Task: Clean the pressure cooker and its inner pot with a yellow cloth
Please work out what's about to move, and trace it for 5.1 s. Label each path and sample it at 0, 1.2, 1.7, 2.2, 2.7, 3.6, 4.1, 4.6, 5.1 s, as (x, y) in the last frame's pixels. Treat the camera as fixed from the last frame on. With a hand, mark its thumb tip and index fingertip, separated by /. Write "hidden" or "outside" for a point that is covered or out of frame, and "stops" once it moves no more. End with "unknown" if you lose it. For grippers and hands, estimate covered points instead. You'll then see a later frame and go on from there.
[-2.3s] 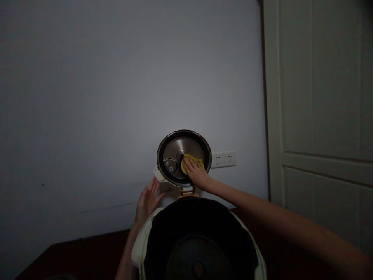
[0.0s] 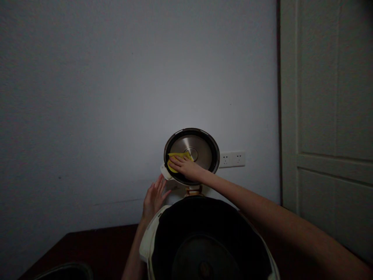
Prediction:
yellow cloth: (179, 162) (204, 180) (190, 184) (197, 184) (203, 183) (220, 140) (210, 177) (215, 182) (213, 184)
left hand: (154, 182)/(163, 174) (154, 182)/(164, 174) (153, 181)/(164, 174) (154, 182)/(164, 174) (154, 182)/(164, 174) (154, 182)/(163, 175) (153, 182)/(164, 176) (151, 181)/(159, 175) (148, 171)/(146, 167)
right hand: (181, 169)/(169, 164) (212, 185)/(204, 187) (201, 193)/(183, 183) unknown

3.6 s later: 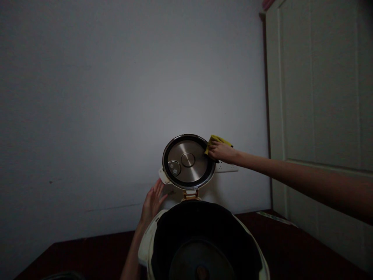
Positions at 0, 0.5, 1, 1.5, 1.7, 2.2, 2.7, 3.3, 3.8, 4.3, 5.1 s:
yellow cloth: (216, 145) (206, 181) (212, 186) (211, 187) (204, 188) (190, 169) (200, 158) (209, 148) (210, 163) (204, 174) (180, 176)
left hand: (152, 186)/(161, 178) (152, 186)/(162, 180) (149, 185)/(157, 179) (148, 174)/(145, 170) (188, 169)/(182, 157) (192, 156)/(188, 158) unknown
right hand: (213, 154)/(211, 157) (214, 188)/(204, 190) (221, 189)/(210, 178) (212, 183)/(206, 177) (203, 177)/(198, 171) (215, 163)/(213, 156) (213, 168)/(209, 163) (216, 176)/(209, 162) (220, 179)/(209, 165) (214, 169)/(209, 165) (212, 170)/(210, 161)

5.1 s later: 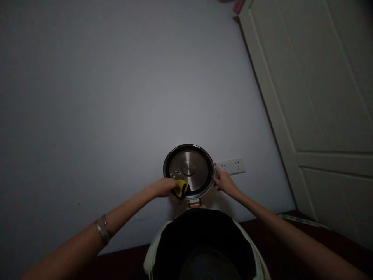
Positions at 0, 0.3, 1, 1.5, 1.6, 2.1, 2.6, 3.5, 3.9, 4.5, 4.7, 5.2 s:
yellow cloth: (181, 187) (188, 166) (188, 181) (181, 155) (177, 156) (168, 167) (170, 188) (181, 190) (198, 192) (182, 191) (174, 185) (148, 180)
left hand: (172, 192)/(179, 192) (186, 154)/(187, 156) (185, 173)/(186, 177) (182, 159)/(185, 160) (177, 160)/(180, 161) (166, 173)/(172, 172) (171, 198)/(177, 194) (181, 198)/(183, 200) (196, 203)/(205, 197) (179, 202)/(186, 200) (164, 187)/(172, 179) (148, 182)/(149, 177)

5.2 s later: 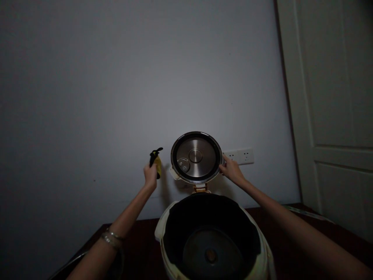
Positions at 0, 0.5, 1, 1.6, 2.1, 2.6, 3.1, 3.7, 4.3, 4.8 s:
yellow cloth: (156, 163) (176, 173) (173, 172) (165, 182) (167, 176) (200, 197) (174, 241) (191, 272) outside outside
left hand: (157, 165)/(157, 160) (177, 188)/(183, 174) (176, 183)/(175, 170) (165, 182)/(170, 179) (164, 174)/(166, 171) (175, 192)/(186, 173) (155, 211)/(158, 204) (162, 210)/(167, 209) (162, 211)/(168, 208) (157, 210)/(168, 208)
right hand: (221, 165)/(218, 158) (220, 165)/(217, 158) (221, 165)/(218, 158) (220, 164)/(219, 158) (215, 166)/(216, 156) (201, 198)/(198, 182) (158, 277)/(141, 254) outside/(163, 279) outside outside

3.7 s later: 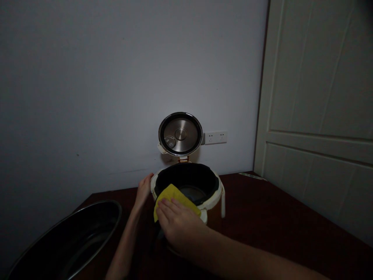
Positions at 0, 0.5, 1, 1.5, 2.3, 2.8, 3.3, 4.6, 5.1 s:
yellow cloth: (174, 203) (210, 219) (171, 209) (139, 177) (140, 192) (163, 160) (226, 186) hidden (240, 222)
left hand: (150, 175)/(155, 174) (151, 175)/(156, 174) (147, 175)/(156, 174) (142, 179)/(146, 178) (133, 182)/(143, 176) (136, 181)/(144, 175) (145, 175)/(152, 172) (149, 131)/(152, 131) (147, 135)/(150, 138)
right hand: (159, 223)/(155, 209) (217, 249)/(197, 230) (170, 238)/(157, 227) (150, 178)/(146, 175) (140, 202)/(142, 199) (175, 166)/(163, 160) (234, 194)/(220, 176) unknown

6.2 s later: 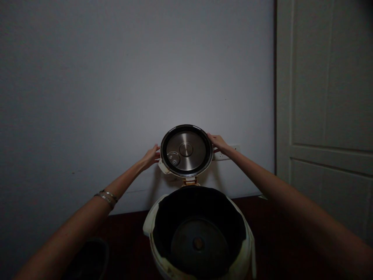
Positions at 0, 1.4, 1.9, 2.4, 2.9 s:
pressure cooker lid: (186, 150) (195, 177) (198, 205) (199, 220) (199, 223)
left hand: (157, 144)/(163, 148) (152, 189)/(161, 175) (151, 211)/(161, 189) (153, 222)/(165, 185) (154, 224)/(168, 185)
right hand: (206, 133)/(204, 141) (236, 179)/(225, 168) (246, 209)/(231, 187) (248, 229)/(232, 202) (248, 231)/(232, 205)

